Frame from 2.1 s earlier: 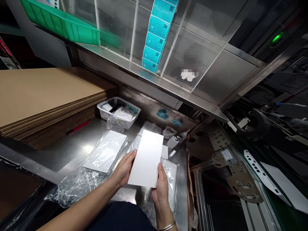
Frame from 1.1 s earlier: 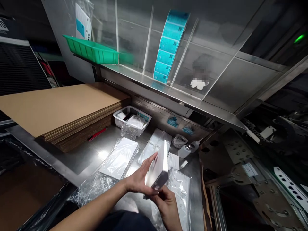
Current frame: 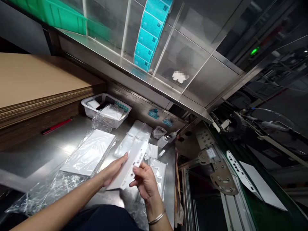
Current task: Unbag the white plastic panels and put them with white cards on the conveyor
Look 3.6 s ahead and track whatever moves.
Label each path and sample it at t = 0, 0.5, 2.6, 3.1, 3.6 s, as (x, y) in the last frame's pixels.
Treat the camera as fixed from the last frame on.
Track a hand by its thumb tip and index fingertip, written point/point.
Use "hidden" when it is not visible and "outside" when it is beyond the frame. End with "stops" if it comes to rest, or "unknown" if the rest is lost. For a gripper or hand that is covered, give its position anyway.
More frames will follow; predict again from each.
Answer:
white plastic panel with port holes: (129, 164) (123, 164) hidden (117, 159) (117, 147)
right hand: (139, 163)/(136, 164) (163, 149)/(163, 149) (131, 155)/(135, 156) (142, 141)/(143, 142) (149, 143)/(147, 148)

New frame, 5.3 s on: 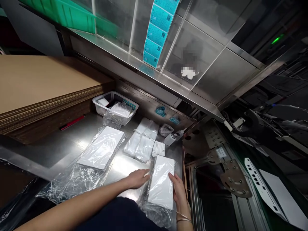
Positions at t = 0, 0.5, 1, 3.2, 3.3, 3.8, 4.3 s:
clear plastic bag: (160, 191) (164, 186) (164, 186) hidden hidden hidden hidden
white plastic panel with port holes: (262, 187) (262, 187) (221, 157) hidden hidden hidden hidden
flat white plastic cover panel: (284, 196) (284, 196) (284, 196) (145, 157) (147, 158) (160, 164) (151, 157)
left hand: (151, 175)/(152, 171) (154, 167)/(153, 162) (144, 146)/(146, 148) (133, 140)/(142, 140) (137, 142)/(143, 140) (150, 198)/(152, 151) (142, 148)/(143, 140)
right hand: (171, 174)/(170, 172) (296, 221)/(303, 226) (247, 176)/(247, 171) (167, 159)/(163, 157) (159, 155)/(152, 154) (155, 155)/(144, 156) (153, 155)/(146, 156)

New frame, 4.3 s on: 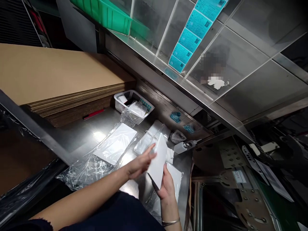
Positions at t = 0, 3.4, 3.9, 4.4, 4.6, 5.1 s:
flat white plastic cover panel: (158, 161) (135, 169) (140, 168) (142, 165) (144, 163) (144, 158)
small white wiping cloth: (169, 155) hidden hidden (185, 153) (186, 150) (177, 148)
left hand: (157, 154)/(156, 145) (138, 143)/(152, 153) (144, 143)/(157, 153) (146, 140)/(159, 151) (144, 139)/(156, 148) (140, 137)/(148, 142)

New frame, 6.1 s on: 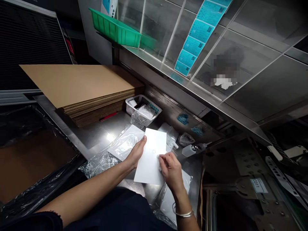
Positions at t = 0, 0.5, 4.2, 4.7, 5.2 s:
small white wiping cloth: (160, 162) (164, 167) (178, 155) stops
flat white plastic cover panel: outside outside outside outside (251, 180)
right hand: (162, 163)/(159, 162) (165, 164)/(161, 162) outside/(268, 228) outside (256, 215)/(256, 201)

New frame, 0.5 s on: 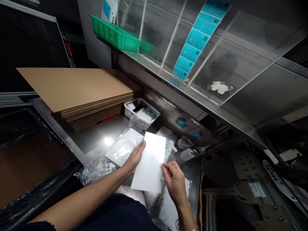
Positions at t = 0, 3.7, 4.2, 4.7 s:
small white wiping cloth: (163, 169) (177, 157) stops
flat white plastic cover panel: outside outside outside (250, 182)
right hand: (164, 167)/(161, 165) outside/(267, 229) outside (255, 217)/(255, 202)

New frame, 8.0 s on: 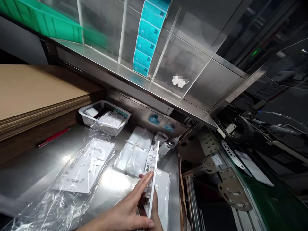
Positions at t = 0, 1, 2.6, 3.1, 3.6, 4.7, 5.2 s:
small white wiping cloth: (154, 159) (154, 159) (154, 159) (154, 159) hidden (150, 149) (165, 148)
white plastic panel with port holes: (234, 157) (139, 169) (135, 174) (141, 177) (142, 172) hidden hidden
left hand: (151, 230)/(150, 176) (128, 162)/(135, 166) (126, 162)/(135, 164) (130, 208)/(136, 157) (129, 161)/(135, 156) unknown
right hand: (152, 178)/(139, 176) (136, 186)/(138, 179) (131, 194)/(131, 188) unknown

